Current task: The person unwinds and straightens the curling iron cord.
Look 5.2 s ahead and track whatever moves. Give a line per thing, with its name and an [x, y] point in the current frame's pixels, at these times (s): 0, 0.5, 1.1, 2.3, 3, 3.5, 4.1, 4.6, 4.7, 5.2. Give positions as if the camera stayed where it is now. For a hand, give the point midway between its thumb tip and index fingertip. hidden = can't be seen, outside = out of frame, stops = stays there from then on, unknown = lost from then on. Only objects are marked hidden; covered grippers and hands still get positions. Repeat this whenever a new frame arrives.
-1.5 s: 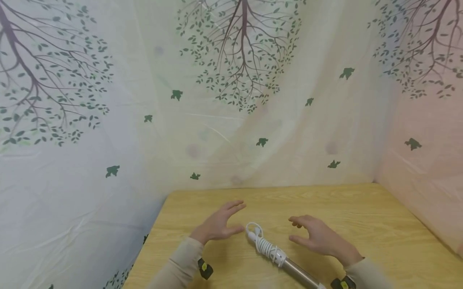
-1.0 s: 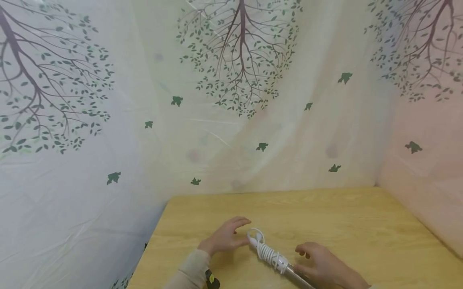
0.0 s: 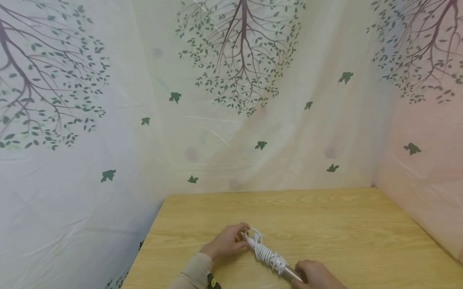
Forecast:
white curling iron with cord: [279, 265] [281, 259] [279, 241] [271, 215] [273, 214] stops
left hand: [250, 236] [250, 235] [245, 225] [234, 203] [234, 202] [238, 204] [237, 204] [239, 203] stops
right hand: [294, 280] [296, 271] [296, 248] [285, 221] [286, 220] [292, 222] stops

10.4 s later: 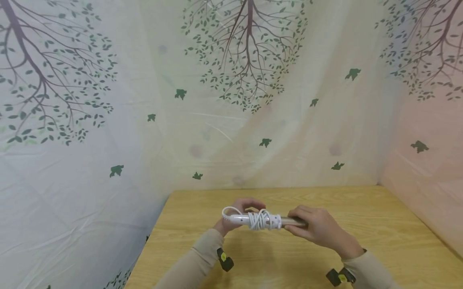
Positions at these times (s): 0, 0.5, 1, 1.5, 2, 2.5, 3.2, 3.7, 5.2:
white curling iron with cord: [273, 221] [271, 222] [272, 222] [273, 223] [276, 229] [277, 233] [280, 235] [284, 234] [293, 217]
left hand: [262, 213] [266, 216] [268, 219] [263, 216] [259, 213] [255, 210] [249, 205] [247, 206] [242, 216]
right hand: [287, 224] [286, 224] [286, 224] [288, 226] [290, 230] [292, 235] [295, 238] [299, 236] [309, 223]

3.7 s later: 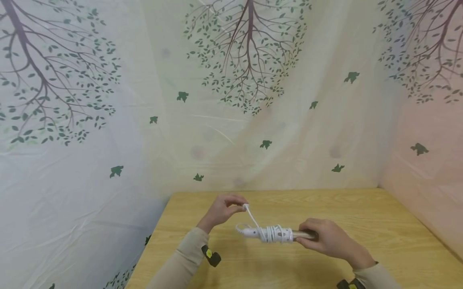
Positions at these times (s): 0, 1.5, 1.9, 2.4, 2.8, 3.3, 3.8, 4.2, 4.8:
white curling iron with cord: [284, 234] [293, 218] [294, 215] [296, 213] [296, 213] [295, 214] [293, 216] [289, 217] [286, 218]
left hand: [247, 207] [243, 217] [244, 223] [245, 228] [244, 229] [242, 228] [238, 226] [234, 224] [239, 222]
right hand: [298, 237] [309, 224] [311, 223] stops

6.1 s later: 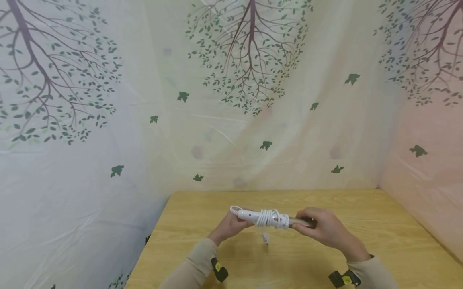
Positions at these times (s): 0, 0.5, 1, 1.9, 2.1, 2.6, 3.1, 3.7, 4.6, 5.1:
white curling iron with cord: [279, 220] [277, 220] [276, 222] [281, 222] [281, 223] [282, 227] [283, 231] [284, 234] [290, 230] [288, 226]
left hand: [257, 219] [259, 221] [262, 225] [259, 224] [258, 223] [254, 220] [252, 216] [247, 213] [241, 215] [237, 219]
right hand: [295, 224] [293, 225] [292, 225] [297, 226] [297, 227] [298, 230] [298, 233] [300, 237] [304, 235] [303, 231]

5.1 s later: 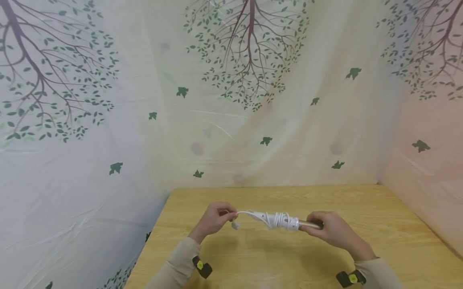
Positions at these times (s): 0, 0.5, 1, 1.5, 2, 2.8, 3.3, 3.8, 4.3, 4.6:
white curling iron with cord: [289, 222] [291, 216] [293, 212] [295, 210] [293, 209] [292, 213] [293, 218] [291, 225] [291, 232] [291, 234]
left hand: [238, 215] [236, 223] [238, 229] [241, 235] [241, 236] [239, 231] [234, 228] [231, 222] [230, 215] [229, 211]
right hand: [304, 227] [306, 222] [309, 218] [310, 216] [310, 216] [310, 220] [309, 224] [307, 229] [307, 234] [308, 237]

